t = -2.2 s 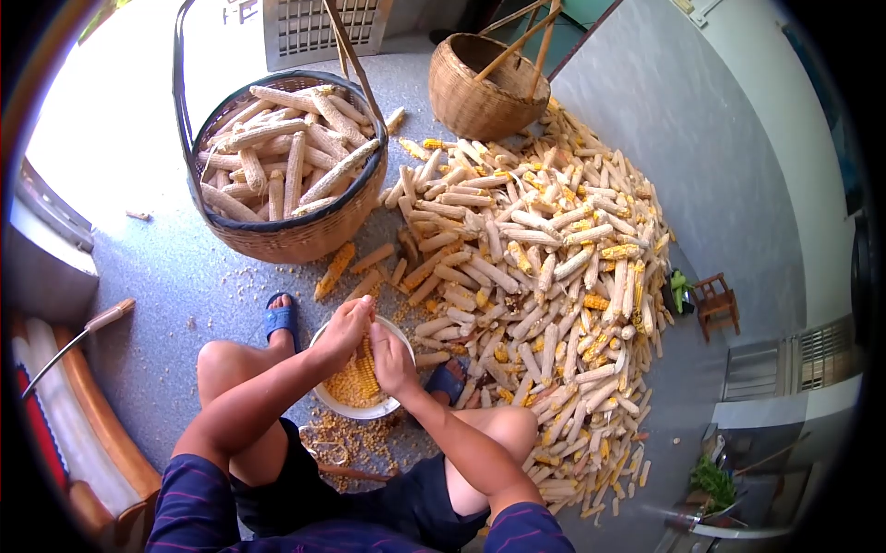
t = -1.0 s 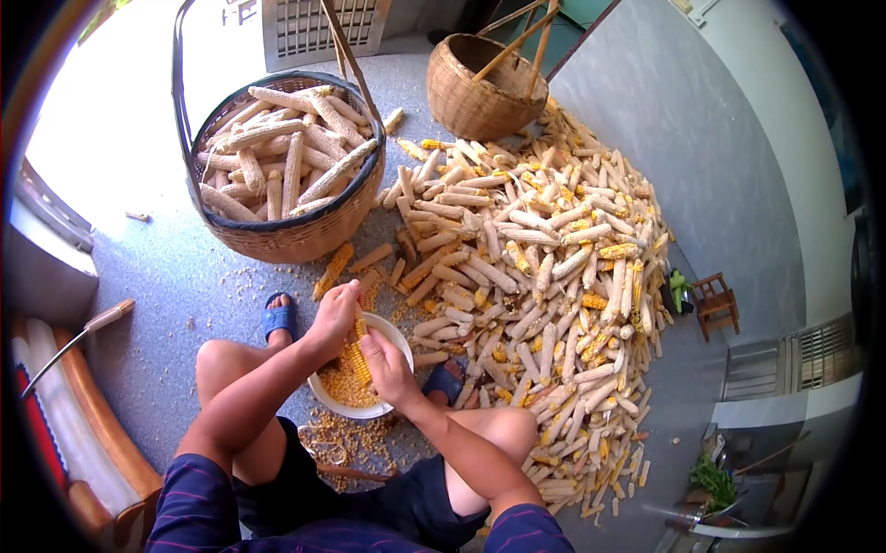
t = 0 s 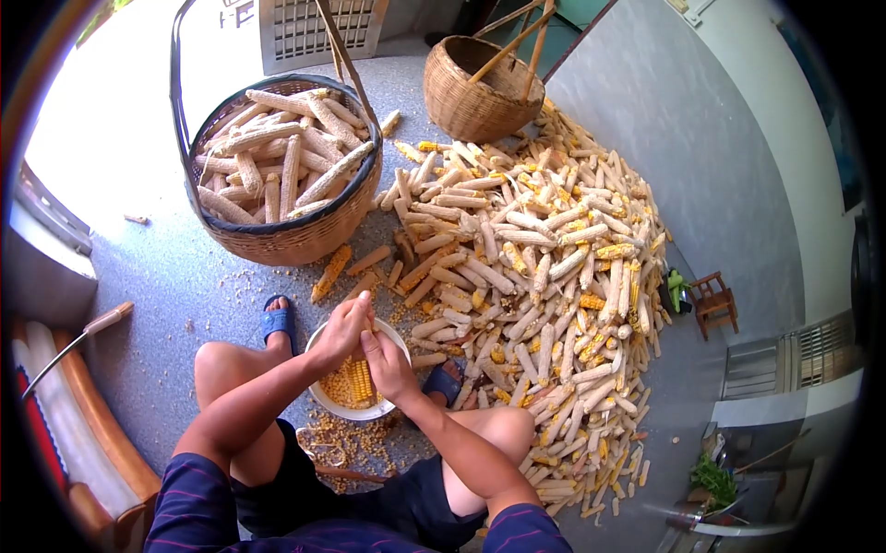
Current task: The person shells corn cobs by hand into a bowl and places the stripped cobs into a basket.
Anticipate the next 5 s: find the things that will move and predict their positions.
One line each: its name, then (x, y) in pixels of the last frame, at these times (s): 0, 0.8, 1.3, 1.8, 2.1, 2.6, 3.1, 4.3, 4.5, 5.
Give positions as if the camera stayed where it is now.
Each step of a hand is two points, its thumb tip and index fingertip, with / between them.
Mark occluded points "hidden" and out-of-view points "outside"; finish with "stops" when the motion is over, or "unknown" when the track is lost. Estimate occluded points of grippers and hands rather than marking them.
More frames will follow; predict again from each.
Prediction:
long corn cob with yellow kernels: (361, 359) (350, 350) (347, 346) (351, 348) (350, 351) (351, 351) (347, 345) (354, 348) (354, 343) (356, 352)
left hand: (364, 294)/(369, 324) (347, 282)/(353, 307) (340, 278)/(349, 304) (352, 284)/(355, 311) (348, 285)/(353, 313) (349, 288)/(352, 317) (342, 278)/(347, 306) (354, 289)/(353, 314) (356, 291)/(353, 314) (360, 297)/(356, 326)
right hand: (369, 334)/(360, 338) (361, 342)/(355, 355) (364, 348)/(350, 346) (353, 344)/(349, 348) (357, 343)/(351, 353) (357, 347)/(359, 357) (366, 338)/(354, 342) (361, 341)/(355, 343) (353, 348)/(354, 340) (363, 347)/(361, 355)

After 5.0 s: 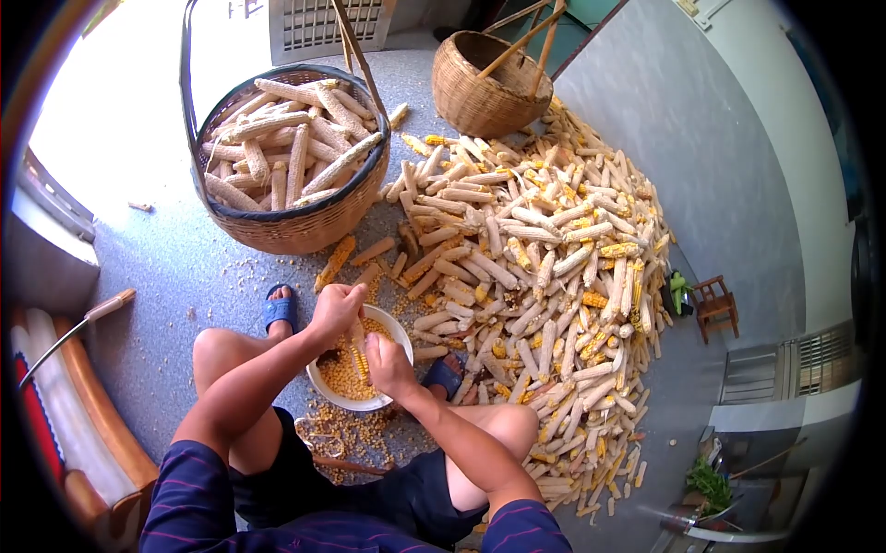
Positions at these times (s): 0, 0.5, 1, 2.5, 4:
long corn cob with yellow kernels: (359, 341) (356, 333) (358, 331) (353, 329) (357, 302)
left hand: (364, 286)/(359, 315) (357, 279)/(354, 307) (355, 277)/(353, 304) (351, 267)/(352, 294) (349, 250)/(352, 256)
right hand: (366, 337)/(364, 345) (364, 339)/(361, 331) (347, 347)/(366, 317) (368, 330)/(353, 332) (381, 327)/(373, 311)

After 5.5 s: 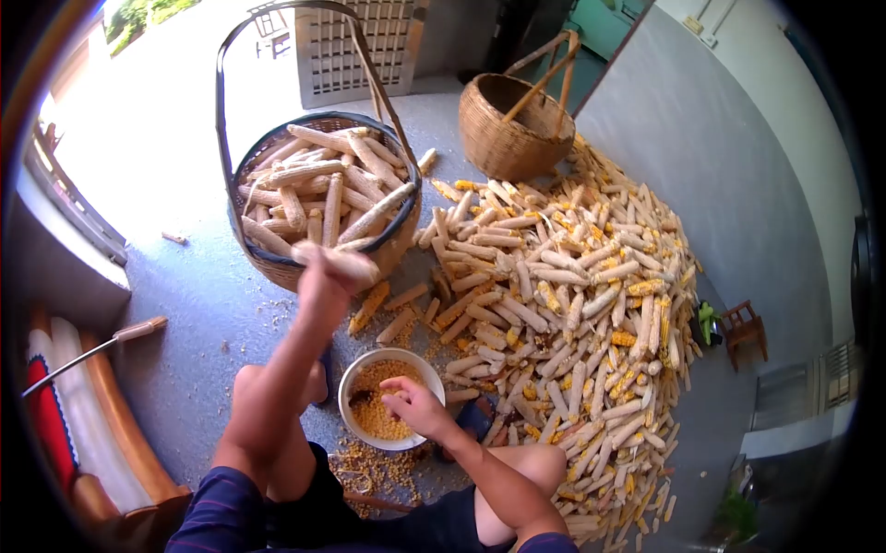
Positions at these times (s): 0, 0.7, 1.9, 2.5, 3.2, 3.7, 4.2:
long corn cob with yellow kernels: (335, 261) (318, 244) stops
short corn cob with few kernels: hidden hidden (431, 345) (420, 362) (415, 367) (412, 379) (406, 374)
left hand: (317, 246)/(340, 250) (369, 291)/(381, 294) (426, 334)/(427, 322) (417, 346)/(419, 344) (409, 336)/(410, 364) (407, 346)/(403, 358) (400, 350)/(397, 361)
right hand: (383, 398)/(381, 387) (494, 357)/(500, 347) (426, 362)/(440, 352) (415, 372)/(426, 363) (422, 374)/(418, 381) (420, 362)/(413, 382) (408, 366)/(414, 371)

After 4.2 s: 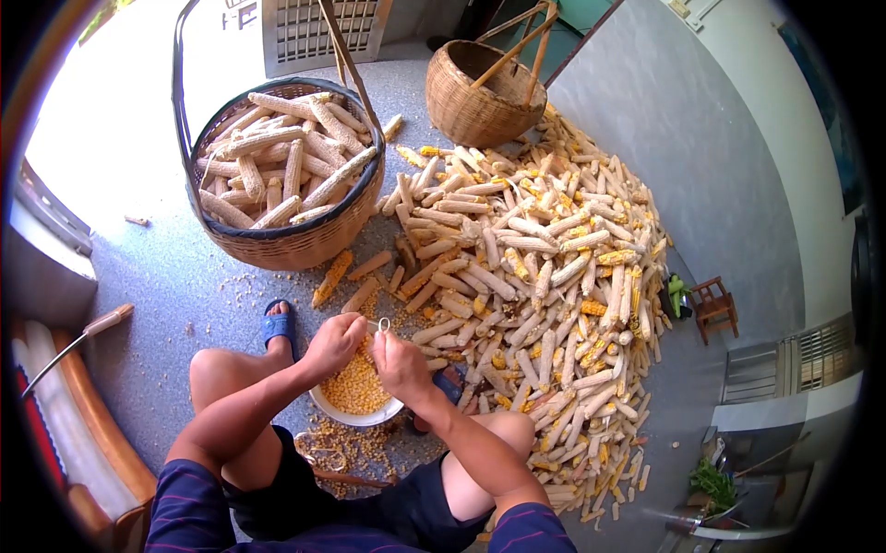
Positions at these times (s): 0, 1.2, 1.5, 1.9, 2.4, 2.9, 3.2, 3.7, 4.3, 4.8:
small metal shelling tool with loop: (383, 329) (384, 327) (379, 326) (382, 322) (387, 321) (384, 319) (384, 316) (394, 315) stops
left hand: (364, 321)/(361, 334) (366, 322)/(363, 338) (361, 314)/(367, 329) (368, 312)/(370, 330) (365, 312)/(368, 332) (370, 311)/(374, 322) (369, 312)/(381, 323) (373, 317)/(382, 317) (376, 318)/(373, 329) (371, 315)/(366, 328)
right hand: (372, 339)/(379, 344) (378, 330)/(380, 339) (369, 337)/(372, 335) (376, 332)/(374, 333) (380, 328)/(376, 337) (380, 326)/(381, 328) stops

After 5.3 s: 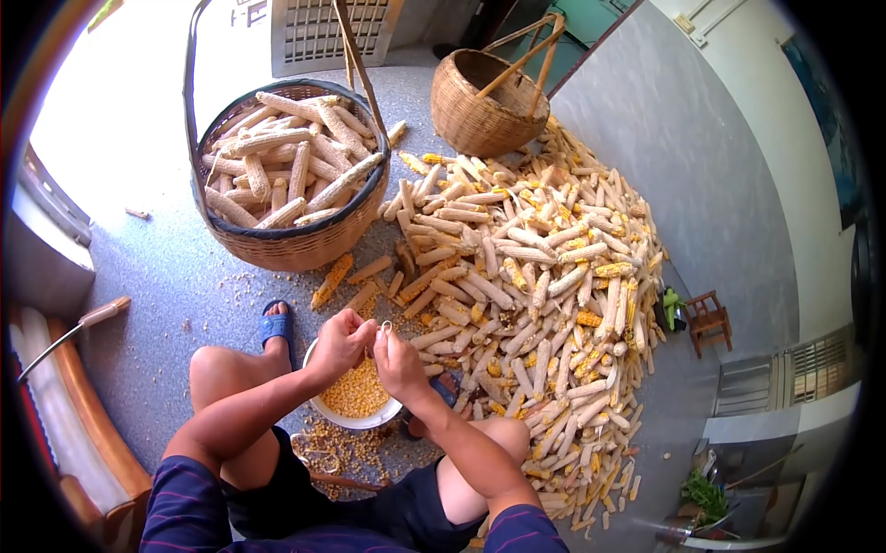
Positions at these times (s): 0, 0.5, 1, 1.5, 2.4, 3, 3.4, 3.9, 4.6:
short corn cob with few kernels: (374, 346) (382, 349) (367, 354) (357, 351) (300, 260) (271, 206) stops
pale, nearly bare corn cob: (436, 336) (436, 336) (436, 336) (436, 336) (436, 336) (433, 333) (425, 312) (393, 303) (396, 298)
left hand: (374, 321)/(364, 335) (371, 319)/(371, 329) (377, 345)/(374, 350) (358, 340)/(367, 338) (262, 208)/(273, 219) (259, 240)/(269, 239) (278, 245)/(277, 234) (350, 268)/(362, 285) (323, 238)/(329, 259)
right hand: (378, 333)/(377, 334) (392, 328)/(376, 340) (373, 355)/(369, 350) (385, 345)/(374, 345) (387, 353)/(382, 352) (421, 342)/(418, 336) (443, 319)/(444, 302) (434, 336)/(441, 327) (426, 341)/(422, 346)

